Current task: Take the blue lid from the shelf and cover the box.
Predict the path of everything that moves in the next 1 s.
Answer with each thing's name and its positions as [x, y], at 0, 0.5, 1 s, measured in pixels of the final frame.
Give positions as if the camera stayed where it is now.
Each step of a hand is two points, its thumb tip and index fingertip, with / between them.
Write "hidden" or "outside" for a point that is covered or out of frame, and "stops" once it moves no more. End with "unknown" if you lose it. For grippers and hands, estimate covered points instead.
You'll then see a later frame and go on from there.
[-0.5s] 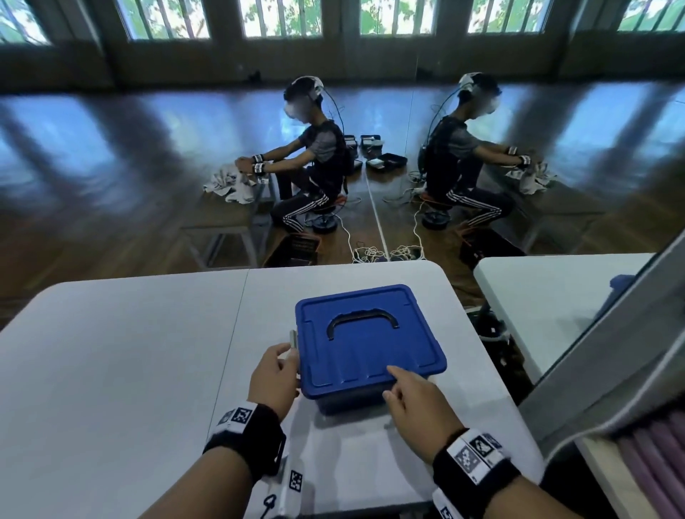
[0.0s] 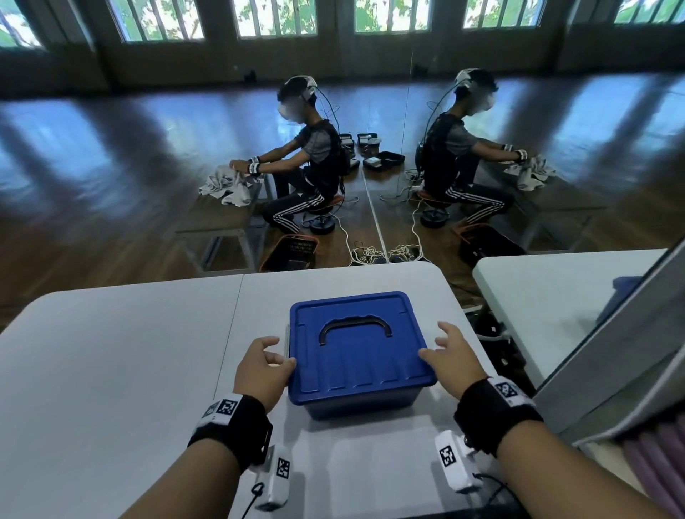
left hand: [293, 357]/[278, 339] [289, 352]/[272, 338] [296, 362]/[291, 359]
right hand: [421, 350]/[437, 325] [428, 345]/[430, 333] [417, 344]/[413, 332]

